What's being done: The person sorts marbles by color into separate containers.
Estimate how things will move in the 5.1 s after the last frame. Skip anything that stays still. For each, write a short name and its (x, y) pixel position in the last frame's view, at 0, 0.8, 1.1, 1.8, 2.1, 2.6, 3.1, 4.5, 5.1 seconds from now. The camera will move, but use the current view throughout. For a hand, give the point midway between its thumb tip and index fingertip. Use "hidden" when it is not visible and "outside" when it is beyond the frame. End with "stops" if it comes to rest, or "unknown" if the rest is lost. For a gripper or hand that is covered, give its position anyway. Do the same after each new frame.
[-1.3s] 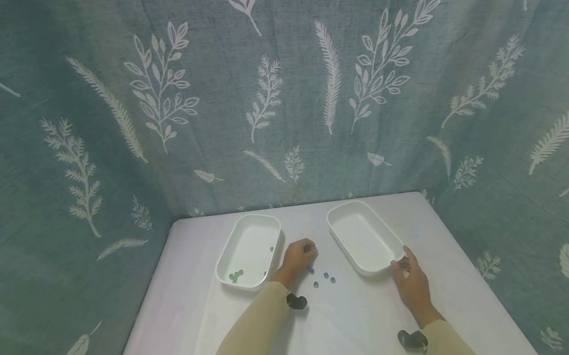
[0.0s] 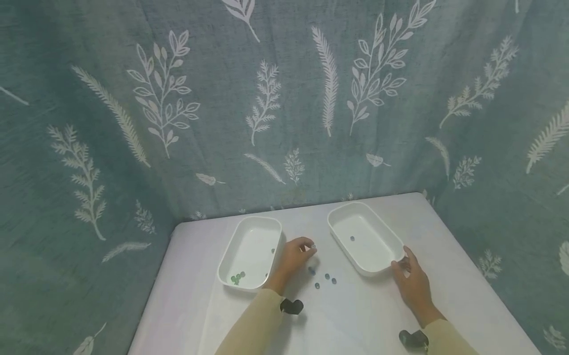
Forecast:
blue glass marble: (313, 247) (325, 239) (331, 237) (340, 239) (340, 238) (340, 231) (356, 254) stops
left hand: (308, 245) (321, 238) (325, 236) (335, 238) (335, 237) (333, 233) (332, 233) (302, 260) (301, 264)

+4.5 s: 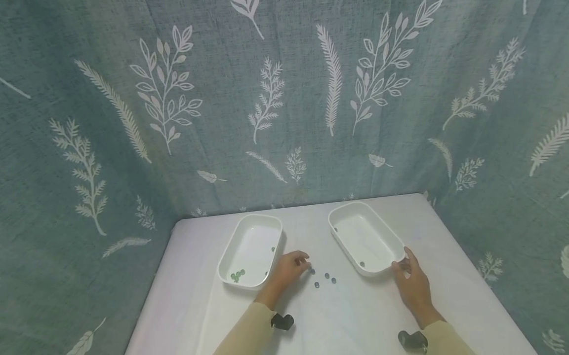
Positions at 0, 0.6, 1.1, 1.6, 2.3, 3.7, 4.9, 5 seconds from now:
blue glass marble: (309, 267) (309, 267) (308, 267) (307, 263) (310, 257) (329, 241) (346, 241) (347, 241)
left hand: (302, 259) (302, 263) (303, 265) (301, 261) (303, 254) (323, 240) (339, 243) (340, 243)

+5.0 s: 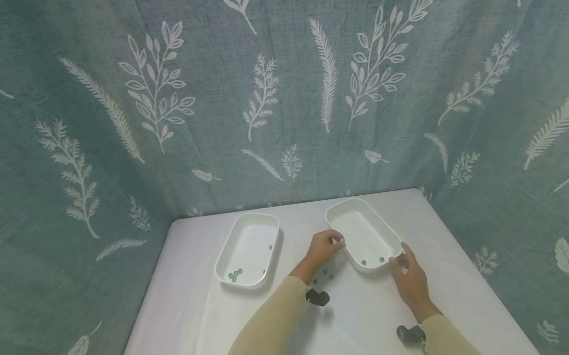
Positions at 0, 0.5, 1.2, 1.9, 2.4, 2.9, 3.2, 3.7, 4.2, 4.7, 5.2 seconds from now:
blue glass marble: (342, 240) (345, 240) (372, 249) (372, 249) (372, 249) (372, 249) hidden hidden hidden hidden hidden
blue glass marble: (315, 281) (315, 281) (315, 281) (315, 281) (315, 281) (315, 281) (315, 281) (313, 283) (313, 282) (314, 277) (316, 267)
left hand: (336, 240) (336, 241) (333, 244) (316, 258) (308, 269) (306, 278) (307, 280) (309, 283) (309, 282) (309, 277) (312, 268)

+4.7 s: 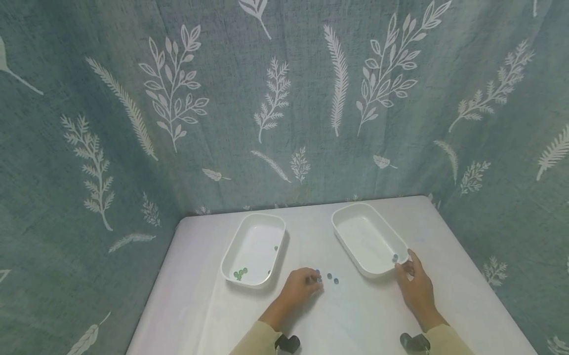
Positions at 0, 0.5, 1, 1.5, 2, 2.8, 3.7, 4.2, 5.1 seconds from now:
blue glass marble: (319, 279) (322, 269) (325, 259) (333, 253) (341, 247) (351, 239) (359, 234) (372, 250) (372, 250)
left hand: (314, 279) (317, 270) (318, 259) (326, 254) (333, 247) (340, 239) (340, 235) (340, 236) (322, 250)

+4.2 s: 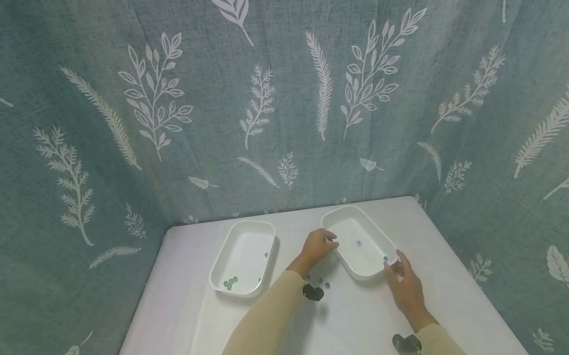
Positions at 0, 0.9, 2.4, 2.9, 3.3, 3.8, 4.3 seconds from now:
blue glass marble: (309, 277) (309, 277) (307, 275) (307, 275) (308, 271) (311, 264) (314, 256)
left hand: (329, 240) (312, 255) (302, 275) (302, 274) (303, 271) (306, 264) (308, 253)

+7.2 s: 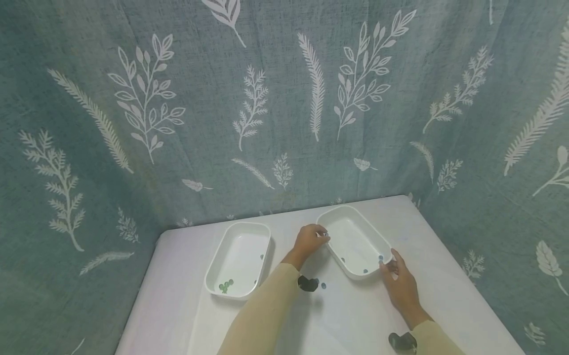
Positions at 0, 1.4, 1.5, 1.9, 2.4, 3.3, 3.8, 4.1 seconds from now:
blue glass marble: (326, 235) (351, 244) stops
left hand: (321, 235) (312, 251) (311, 253) (308, 261) (307, 266) (308, 276) stops

